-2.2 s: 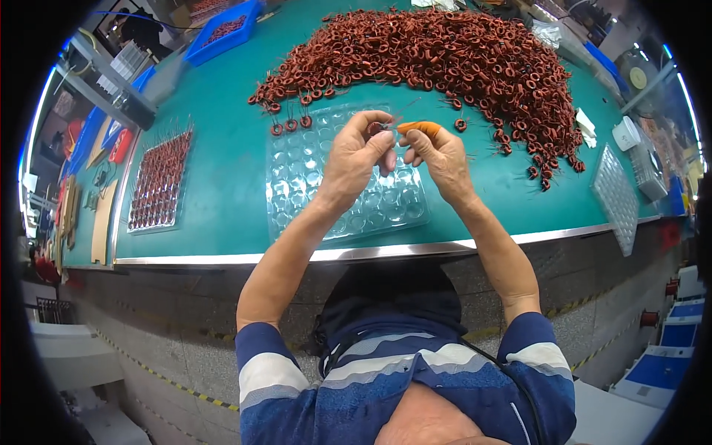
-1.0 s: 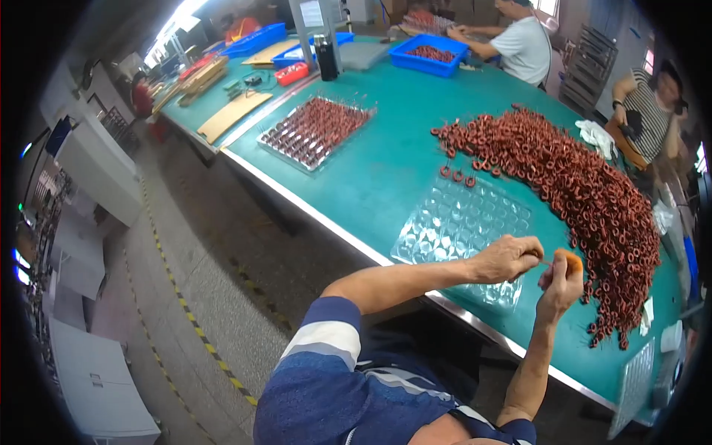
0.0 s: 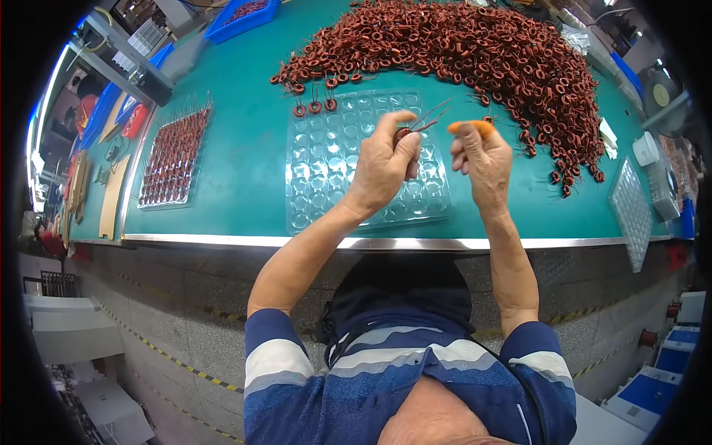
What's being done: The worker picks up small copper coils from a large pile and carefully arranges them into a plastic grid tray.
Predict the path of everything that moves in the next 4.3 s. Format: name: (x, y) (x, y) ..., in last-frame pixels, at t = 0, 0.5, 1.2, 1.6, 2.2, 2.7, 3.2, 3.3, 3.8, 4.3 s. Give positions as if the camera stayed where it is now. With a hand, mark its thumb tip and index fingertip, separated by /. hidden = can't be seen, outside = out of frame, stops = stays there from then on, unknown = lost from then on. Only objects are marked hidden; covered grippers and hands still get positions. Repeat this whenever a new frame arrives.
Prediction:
copper ring coil with wire leads: (404, 135) (415, 151) (394, 152) (377, 152) (345, 102) (352, 101) stops
copper ring coil with wire leads: hidden hidden (479, 147) (479, 147) (479, 147) (479, 147) (461, 148) (436, 153) (427, 168) (411, 171)
left hand: (416, 134)/(416, 124) (421, 172)/(424, 149) (408, 151)/(415, 143) (387, 147)/(395, 147) (319, 180)/(312, 159) (315, 179)/(313, 163) (374, 165)/(364, 139) (420, 155)/(426, 146) (419, 172)/(422, 168) (416, 182)/(419, 159)
right hand: (462, 124)/(451, 128) (437, 135)/(430, 151) (421, 140)/(415, 128) (406, 141)/(413, 125) (348, 90)/(346, 86) (427, 30)/(427, 18) (456, 162)/(460, 126) (434, 166)/(438, 124) (433, 154)/(423, 145) (429, 158)/(426, 149)

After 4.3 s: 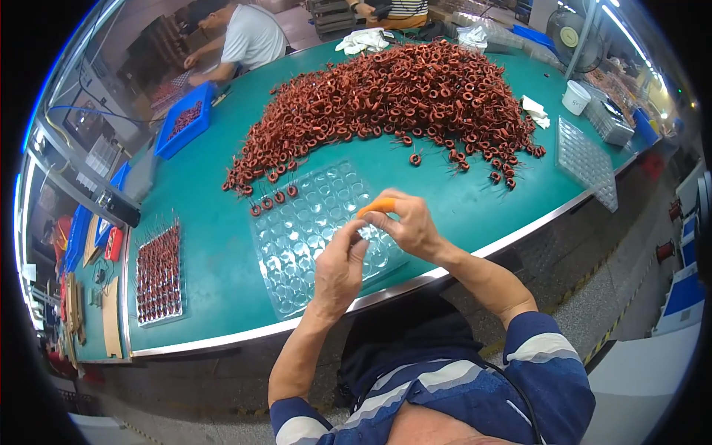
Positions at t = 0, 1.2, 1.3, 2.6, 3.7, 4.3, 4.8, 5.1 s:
copper ring coil with wire leads: (356, 236) (339, 237) (337, 236) (343, 255) (340, 241) (339, 234) (335, 238) (342, 238)
left hand: (365, 243)/(360, 223) (348, 240)/(347, 225) (345, 239)/(342, 224) (351, 255)/(353, 242) (352, 246)/(344, 232) (347, 239)/(343, 229) (344, 233)/(345, 222) (350, 237)/(347, 230)
right hand: (368, 219)/(364, 212) (354, 228)/(348, 233) (354, 230)/(351, 230) (360, 234)/(363, 233) (358, 224)/(355, 238) (359, 220)/(360, 227) (352, 225)/(353, 212) (352, 229)/(354, 219)

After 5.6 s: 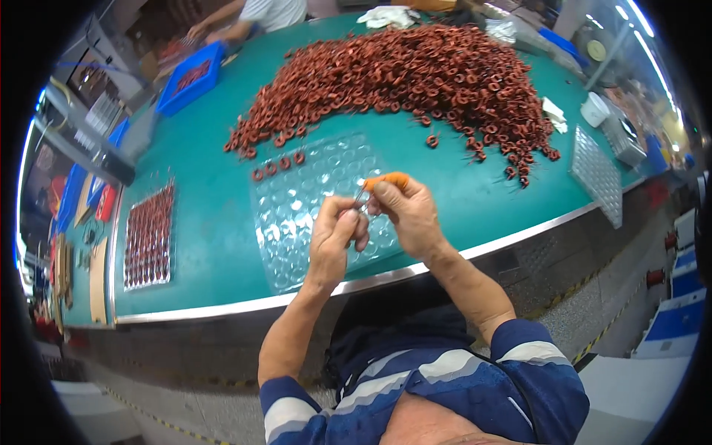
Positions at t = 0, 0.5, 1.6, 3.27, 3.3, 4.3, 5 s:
copper ring coil with wire leads: (353, 212) (353, 212) (325, 133) (317, 149) stops
copper ring coil with wire leads: (433, 141) (433, 141) (433, 141) (337, 178) (336, 180) (355, 204) (345, 201)
left hand: (350, 210)/(358, 207) (356, 208)/(364, 204) (285, 222)/(271, 206) (327, 177)/(337, 176) (327, 178)/(338, 178) (363, 210)/(368, 198) (339, 195)/(357, 192)
right hand: (379, 185)/(367, 186) (381, 186)/(364, 185) (328, 121)/(325, 116) (357, 197)/(359, 154) (362, 191)/(365, 147) (370, 191)/(362, 186) (369, 193)/(365, 188)

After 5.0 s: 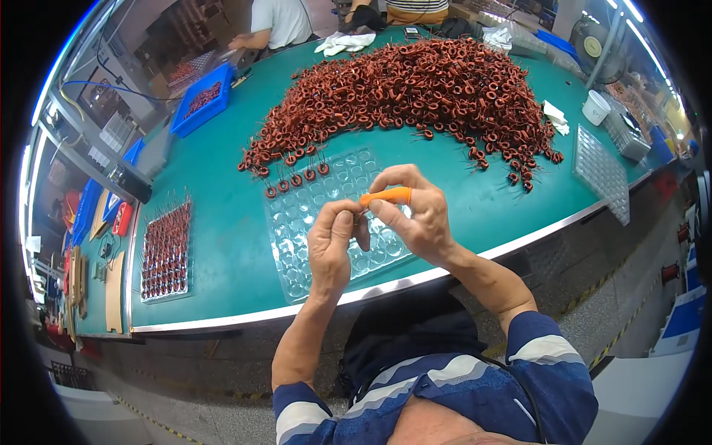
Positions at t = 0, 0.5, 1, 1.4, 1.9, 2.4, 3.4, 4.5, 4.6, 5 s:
copper ring coil with wire leads: (354, 217) (341, 215) (356, 221) (365, 228) (366, 206) (400, 214) (349, 218) (343, 237) (344, 236) (345, 212)
left hand: (345, 210)/(362, 206) (359, 216)/(355, 196) (367, 219)/(363, 202) (358, 215)/(377, 227) (369, 203)/(373, 198) (393, 227)/(388, 214) (356, 213)/(363, 207) (343, 230)/(352, 232) (343, 231)/(351, 232) (318, 239)/(306, 220)
right hand: (373, 207)/(369, 202) (387, 203)/(376, 193) (402, 192)/(384, 210) (385, 206)/(376, 210) (405, 181)/(391, 183) (398, 201)/(395, 213) (387, 195)/(378, 204) (361, 228)/(365, 214) (362, 226)/(365, 208) (357, 199)/(358, 191)

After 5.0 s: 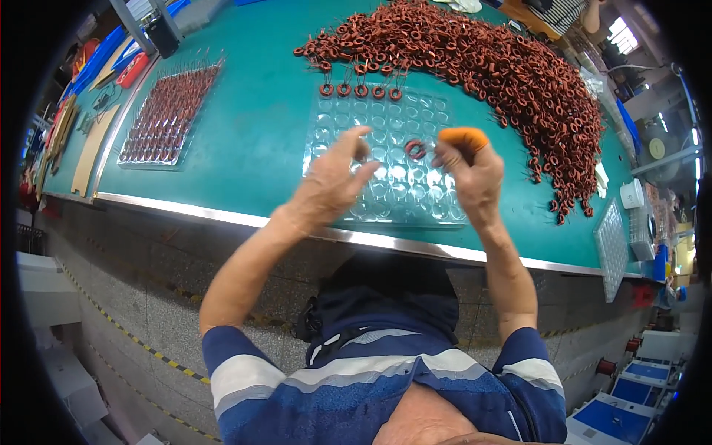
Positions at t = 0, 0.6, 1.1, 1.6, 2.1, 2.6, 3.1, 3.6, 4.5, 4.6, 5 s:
copper ring coil with wire leads: (415, 149) (414, 97) stops
copper ring coil with wire leads: (503, 121) (498, 127) (494, 132) (491, 128) (421, 143) (446, 149) (435, 146) (420, 136) (433, 166) (433, 167) (430, 177)
left hand: (372, 162)/(366, 135) (316, 165)/(323, 147) (316, 159)/(324, 144) (381, 153)/(388, 129) (421, 144)/(422, 135) (450, 160)/(452, 140) (444, 152)/(443, 145) (430, 137)/(432, 136) (438, 177)/(440, 158) (438, 177)/(440, 159) (444, 184)/(445, 170)
right hand: (438, 144)/(440, 136) (431, 84)/(422, 60) (492, 137)/(495, 121) (471, 121)/(470, 118) (455, 131)/(451, 122) (462, 133)/(445, 135) (467, 150)/(460, 144) (454, 151)/(448, 137) (477, 163)/(454, 180) (474, 166)/(455, 173) (466, 166)/(449, 167)

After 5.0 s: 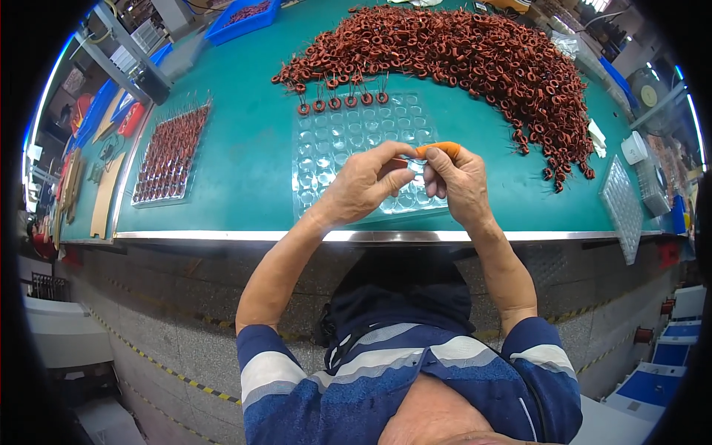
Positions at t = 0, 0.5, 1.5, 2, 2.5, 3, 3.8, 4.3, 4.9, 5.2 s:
copper ring coil with wire leads: (395, 166) (394, 162) (411, 162) (405, 160) (405, 156) (403, 157) (401, 167) (387, 162) (396, 99) (401, 97)
left hand: (412, 170)/(414, 158) (403, 163)/(409, 158) (415, 174)/(415, 153) (417, 169)/(410, 153) (405, 150)/(419, 148) (402, 148)/(413, 150) (404, 162)/(413, 166) (393, 162)/(392, 152) (312, 165)/(310, 150) (307, 163)/(310, 149)
right hand: (432, 149)/(419, 154) (430, 152)/(433, 137) (428, 150)/(417, 165) (428, 155)/(424, 163) (418, 148)/(414, 132) (415, 151)/(415, 138) (434, 137)/(416, 141) (410, 149)/(409, 142) (400, 89)/(399, 85) (424, 101)/(425, 87)

